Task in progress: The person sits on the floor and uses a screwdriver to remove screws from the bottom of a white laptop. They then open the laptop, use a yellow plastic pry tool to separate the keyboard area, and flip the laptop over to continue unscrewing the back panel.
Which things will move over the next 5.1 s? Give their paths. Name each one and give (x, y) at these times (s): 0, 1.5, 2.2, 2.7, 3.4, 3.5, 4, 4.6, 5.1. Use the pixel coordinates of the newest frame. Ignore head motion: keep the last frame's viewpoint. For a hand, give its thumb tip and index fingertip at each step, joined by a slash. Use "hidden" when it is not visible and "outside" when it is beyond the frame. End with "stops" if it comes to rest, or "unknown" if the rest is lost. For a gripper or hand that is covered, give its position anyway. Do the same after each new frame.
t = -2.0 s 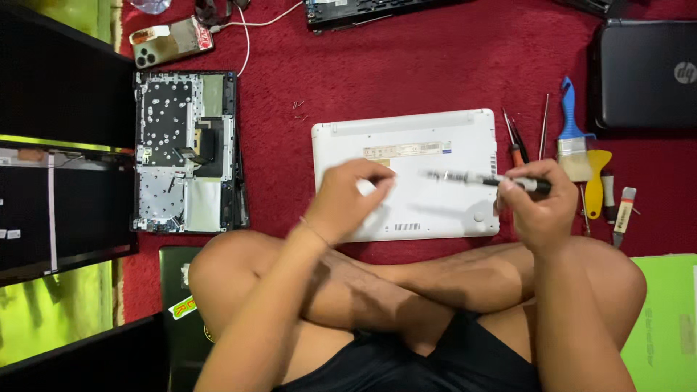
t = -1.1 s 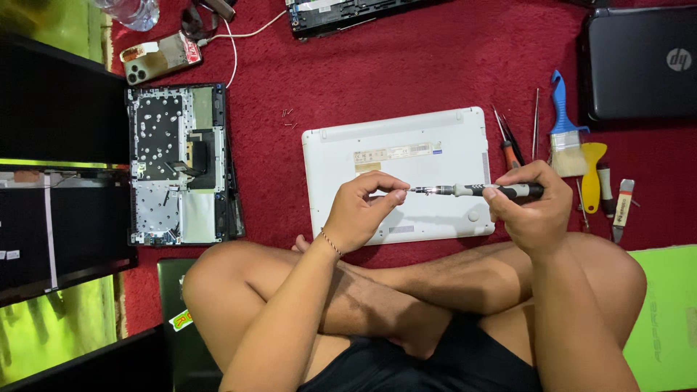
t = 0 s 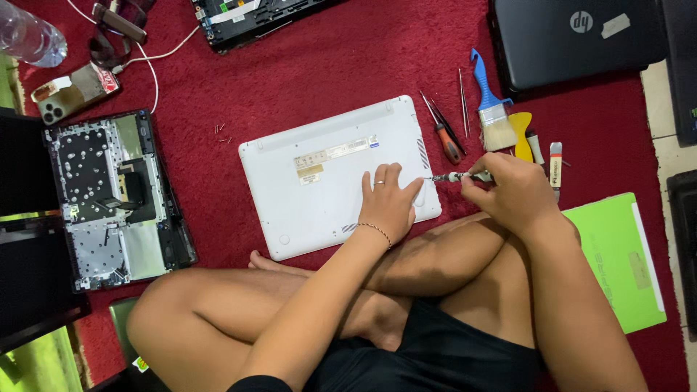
black and silver precision screwdriver: (462, 176) hidden hidden hidden hidden (434, 173) (445, 166) (446, 165) (441, 174)
left hand: (411, 211)/(419, 183) (451, 174)/(454, 114) (447, 174)/(456, 122) (442, 173)/(445, 116) (439, 177)/(446, 120) (448, 186)/(453, 124) (447, 173)/(454, 120) (447, 170)/(456, 128) (384, 215)/(392, 185)
right hand: (470, 178)/(474, 173) (443, 166)/(455, 161) (450, 164)/(459, 156) (446, 167)/(459, 158) (440, 167)/(450, 151) (444, 163)/(461, 159) (446, 171)/(468, 156) (444, 162)/(462, 157) (456, 169)/(475, 160)

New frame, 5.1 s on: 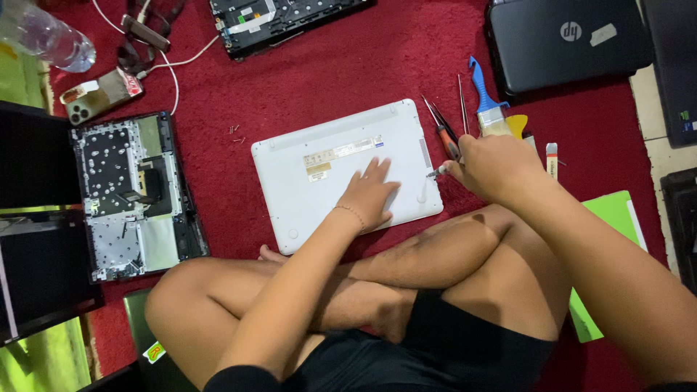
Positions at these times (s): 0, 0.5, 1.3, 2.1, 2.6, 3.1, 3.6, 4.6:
black and silver precision screwdriver: (442, 170) (419, 181) (327, 134) (318, 136) (298, 142) stops
left hand: (388, 212)/(396, 184) (358, 202)/(357, 177) (246, 176)/(250, 182) (241, 172)/(244, 173) (284, 168)/(284, 152) (287, 169)/(287, 156) (287, 167)/(288, 155) (287, 163)/(286, 145)
right hand: (456, 164)/(474, 156) (432, 176)/(443, 174) (335, 136)/(337, 126) (326, 137)/(327, 130) (305, 137)/(308, 130) (301, 143)/(313, 128) (299, 134)/(301, 110) (306, 140)/(305, 123)

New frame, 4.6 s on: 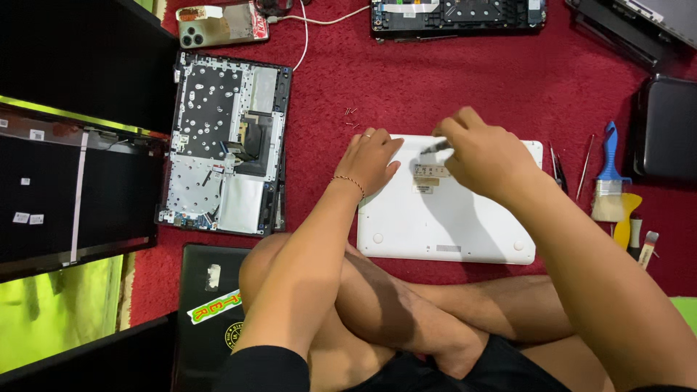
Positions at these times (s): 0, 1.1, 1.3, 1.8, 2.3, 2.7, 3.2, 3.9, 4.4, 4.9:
black and silver precision screwdriver: (439, 146) (453, 144) (448, 143) (431, 146) (433, 148) (430, 147) (433, 144) (397, 132) (370, 136) (370, 137)
left hand: (396, 162)/(400, 143) (401, 153)/(405, 151) (399, 157)/(405, 136) (370, 155)/(373, 148) (389, 154)/(399, 145) (388, 152)/(391, 147) (356, 141)/(358, 144) (340, 152)/(339, 156) (357, 152)/(371, 143) (364, 149)/(371, 138)
right hand: (449, 153)/(451, 134) (468, 151)/(472, 139) (463, 145)/(467, 134) (445, 147)/(452, 139) (448, 148)/(452, 138) (444, 149)/(447, 141) (447, 145)/(450, 136) (403, 134)/(409, 125) (386, 133)/(390, 129) (389, 132)/(390, 116)

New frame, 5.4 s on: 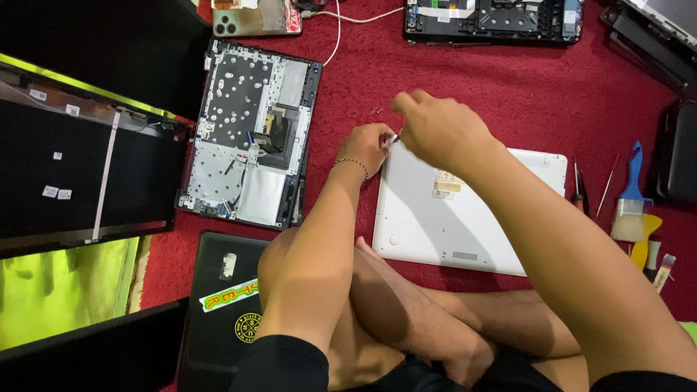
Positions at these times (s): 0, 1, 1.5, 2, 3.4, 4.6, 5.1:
black and silver precision screwdriver: (395, 137) (405, 134) (409, 133) (535, 151) (596, 149) stops
white ASUS laptop: (469, 205) (469, 205) (469, 205) (469, 205) (469, 205) (591, 206) (502, 255)
left hand: (386, 150)/(393, 137) (389, 150)/(394, 140) (388, 146)/(395, 138) (388, 141)/(386, 140) (380, 141)/(376, 142) (389, 139)/(389, 115) (428, 229)/(413, 187)
right hand: (413, 128)/(417, 111) (420, 141)/(415, 121) (418, 138)/(425, 130) (542, 160)/(548, 143) (517, 239)/(531, 215) (641, 245)/outside (466, 276)/(484, 240)

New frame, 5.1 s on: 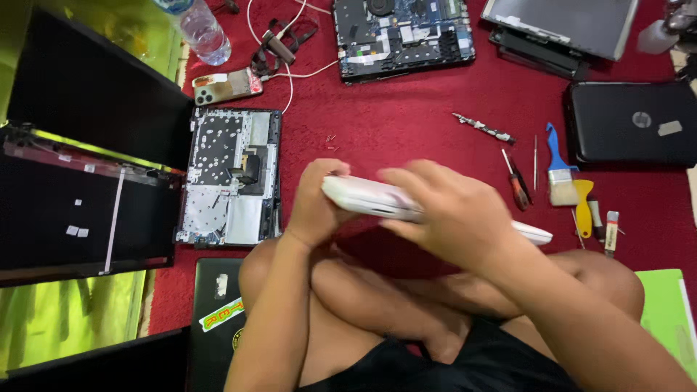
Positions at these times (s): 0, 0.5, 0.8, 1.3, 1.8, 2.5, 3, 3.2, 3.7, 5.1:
white ASUS laptop: (425, 209) (446, 190) (447, 191) (440, 183) (437, 182) (443, 172) (442, 172) (441, 173) (437, 178) (430, 191)
left hand: (370, 205)/(349, 172) (361, 219)/(354, 172) (375, 228)/(360, 179) (391, 198)/(347, 171) (376, 218)/(336, 196) (379, 227)/(338, 198) (377, 224)/(337, 194) (372, 221)/(340, 196) (380, 236)/(350, 204) (361, 220)/(349, 225)
right hand: (389, 222)/(388, 187) (477, 215)/(472, 200) (468, 227)/(471, 202) (461, 209)/(461, 192) (475, 134)/(477, 133) (454, 229)/(454, 212) (454, 221)/(451, 215) (455, 222)/(443, 213) (447, 240)/(447, 228) (487, 209)/(519, 191)

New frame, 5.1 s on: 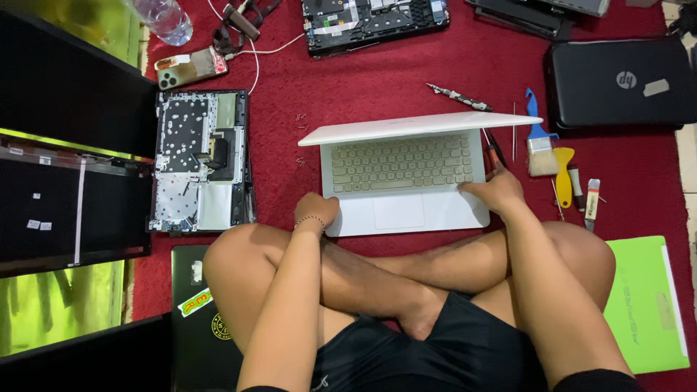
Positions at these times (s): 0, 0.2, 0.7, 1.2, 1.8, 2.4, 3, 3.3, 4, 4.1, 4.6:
white ASUS laptop: (403, 169) (402, 168) (404, 155) (404, 152) (401, 151) (403, 152) (403, 156) (405, 142) stops
yellow plastic pry tool: (563, 174) (563, 174) (563, 174) (563, 174) (563, 174) (563, 174) (565, 156) (589, 131) (455, 220) (476, 219) (529, 213)
left hand: (334, 202)/(325, 208) (340, 204)/(328, 209) (348, 226)/(322, 207) (339, 209)/(327, 210) (333, 204)/(322, 208) (343, 200)/(324, 206) (333, 199)/(327, 207) (332, 187)/(327, 188) (330, 189)/(325, 183) stops
right hand: (459, 184)/(493, 164) (471, 172)/(487, 175) (504, 71)/(502, 91) (462, 162)/(479, 129) (456, 188)/(490, 175) (460, 184)/(490, 164) (559, 166)/(574, 168) (590, 154)/(592, 148) (465, 227)/(464, 216) (482, 228)/(483, 219) (529, 223)/(538, 222)

